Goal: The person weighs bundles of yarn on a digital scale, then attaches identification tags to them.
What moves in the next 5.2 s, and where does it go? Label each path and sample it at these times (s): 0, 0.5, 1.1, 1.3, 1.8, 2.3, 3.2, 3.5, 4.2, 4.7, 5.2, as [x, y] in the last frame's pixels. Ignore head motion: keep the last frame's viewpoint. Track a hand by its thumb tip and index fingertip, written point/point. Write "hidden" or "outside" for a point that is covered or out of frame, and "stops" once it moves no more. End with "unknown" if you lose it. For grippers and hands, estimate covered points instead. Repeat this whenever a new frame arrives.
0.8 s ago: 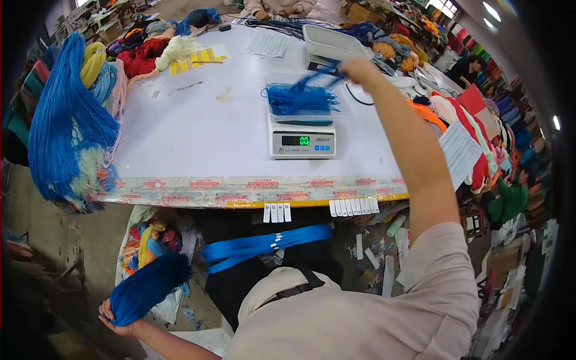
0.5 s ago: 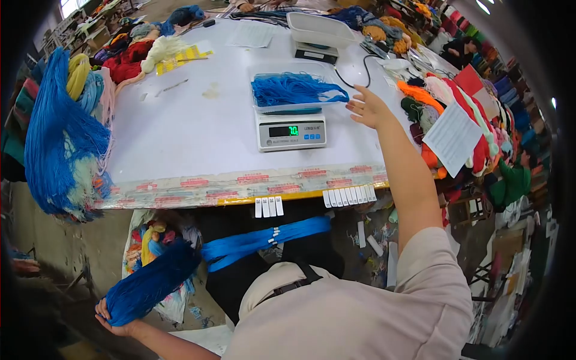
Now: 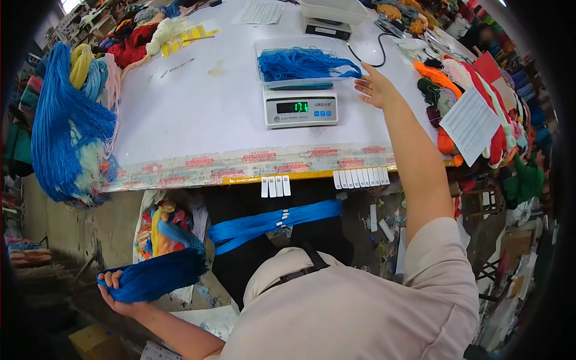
large blue yarn hank: [153, 277] [158, 258] [136, 283] [134, 289] [129, 290] [146, 291] [196, 258] [195, 264] [180, 269] [177, 271] [186, 274]
small blue yarn bundle: [301, 65] [305, 64] [191, 204] [169, 215] [153, 233] [180, 223] [212, 212] [198, 211] [188, 224] [184, 227] [185, 229]
white tag numbered 28: [265, 187] [265, 187] [265, 187] [265, 187] [265, 187] [265, 187] [235, 242] [238, 258] [218, 258] [217, 260] [212, 251]
left hand: [101, 284]/[100, 280] [110, 267]/[110, 253] [115, 283]/[121, 243] [116, 289]/[120, 252] [129, 283]/[120, 260] [156, 286]/[161, 277] [215, 245]/[217, 237] [221, 254]/[223, 252] [200, 259]/[204, 256] [198, 263]/[200, 259] [199, 265]/[206, 274]
right hand: [361, 63]/[358, 78] [362, 63]/[364, 71] [137, 263]/[139, 258] [137, 270]/[139, 268] [130, 266]/[133, 267] [162, 283]/[155, 274] [247, 242]/[247, 236] [231, 254]/[227, 250] [210, 257]/[198, 245] [209, 261]/[208, 255] [219, 262]/[213, 265]

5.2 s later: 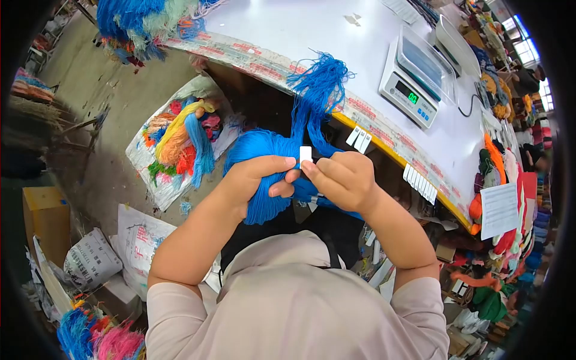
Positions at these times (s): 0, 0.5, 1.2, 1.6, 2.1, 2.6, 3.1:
large blue yarn hank: [261, 162] [250, 162] [165, 190] [163, 177] [174, 181] [163, 159] [159, 160]
small blue yarn bundle: [311, 108] [304, 114] [302, 215] [295, 199] [266, 194] hidden hidden
white tag numbered 28: [306, 155] [296, 174] [400, 231] [332, 209] hidden hidden hidden
left hand: [289, 159]/[291, 174] [291, 172]/[289, 174] [111, 169]/[116, 151] [140, 147]/[144, 136] [151, 184]/[153, 121] [182, 176]/[177, 98] [187, 173]/[186, 109]
right hand: [314, 170]/[312, 168] [300, 188]/[302, 179] [451, 236]/[447, 218] [416, 232]/[415, 226] [290, 186]/[288, 169] [207, 161]/[205, 151] [217, 140]/[215, 137]

